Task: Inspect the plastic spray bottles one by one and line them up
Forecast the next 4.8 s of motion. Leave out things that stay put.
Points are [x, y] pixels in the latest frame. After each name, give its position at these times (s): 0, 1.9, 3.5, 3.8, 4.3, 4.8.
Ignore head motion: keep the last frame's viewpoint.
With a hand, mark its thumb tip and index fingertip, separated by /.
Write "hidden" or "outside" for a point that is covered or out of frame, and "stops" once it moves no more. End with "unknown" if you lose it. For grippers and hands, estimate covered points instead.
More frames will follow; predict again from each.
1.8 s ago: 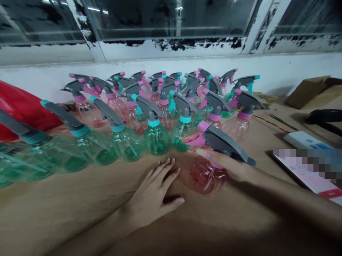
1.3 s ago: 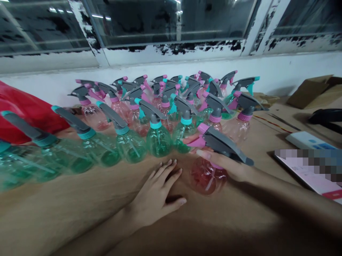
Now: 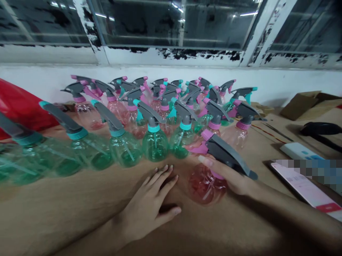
pink spray bottle: [211, 176] hidden hidden [213, 173] [257, 175] [264, 134]
left hand: [180, 209]/[178, 178] [180, 209]/[178, 178] [179, 206]/[177, 177] [180, 202]/[178, 177] [199, 201]/[203, 184] [224, 196]/[230, 182]

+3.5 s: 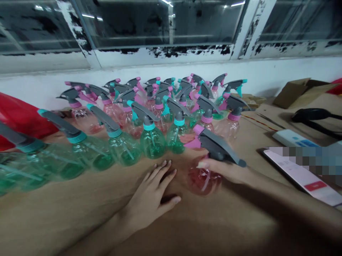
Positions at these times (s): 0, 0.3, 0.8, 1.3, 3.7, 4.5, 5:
pink spray bottle: hidden [210, 165] [262, 166] [267, 123] hidden hidden [252, 122]
green spray bottle: hidden hidden hidden hidden outside outside [149, 202]
left hand: [178, 198]/[175, 172] [179, 193]/[176, 171] [196, 191]/[199, 176] [219, 184]/[225, 171] outside outside [175, 219]/[155, 190]

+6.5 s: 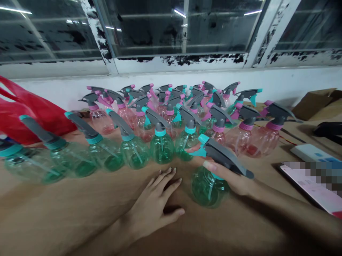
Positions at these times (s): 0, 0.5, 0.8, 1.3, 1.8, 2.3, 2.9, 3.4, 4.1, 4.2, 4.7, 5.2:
right hand: [203, 164]/[190, 155] [200, 163]/[194, 162] [201, 165]/[190, 151] [199, 164]/[190, 143] [199, 164]/[193, 152] [202, 162]/[196, 157] [200, 164]/[192, 151] [198, 167]/[193, 153] [196, 163]/[189, 148] stops

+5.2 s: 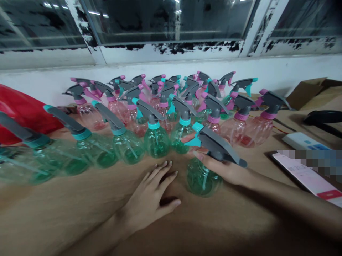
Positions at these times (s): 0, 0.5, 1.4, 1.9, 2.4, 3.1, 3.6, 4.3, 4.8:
green spray bottle: [206, 168] [205, 168] [206, 167] [206, 167] [207, 168] [207, 168] [176, 187] outside outside
left hand: [178, 201]/[177, 174] [179, 201]/[177, 174] [179, 201]/[178, 175] [179, 201]/[178, 174] [179, 201]/[177, 175] [179, 202]/[177, 175] [181, 214]/[169, 172] outside outside
right hand: [195, 155]/[185, 141] [196, 157]/[186, 149] [194, 154]/[183, 137] [194, 154]/[183, 136] [203, 155]/[201, 155] [192, 155]/[186, 142] [153, 180]/[151, 162] outside outside

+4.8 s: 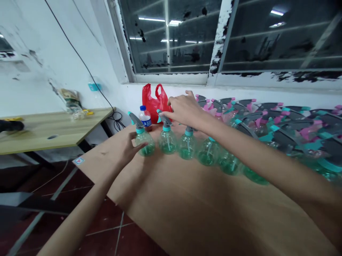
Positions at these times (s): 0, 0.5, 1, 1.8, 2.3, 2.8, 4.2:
green spray bottle: [143, 138] [151, 133] [149, 130] stops
green spray bottle: [167, 137] [168, 137] [167, 148] [292, 223] outside outside outside
left hand: [146, 142]/[140, 135] [153, 136]/[148, 129] [144, 136]/[139, 130] outside/[304, 213] outside [320, 254]/[299, 204] [319, 251]/[304, 207]
right hand: [162, 112]/[171, 107] [159, 122]/[165, 118] [159, 128]/[162, 129] outside/[328, 192] outside outside outside

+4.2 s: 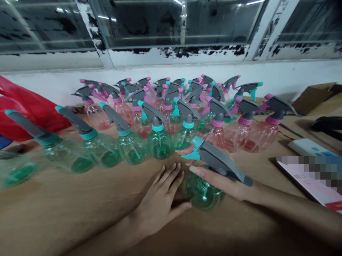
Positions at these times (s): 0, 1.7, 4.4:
right hand: [192, 171]/[183, 157] [200, 176]/[193, 174] unknown

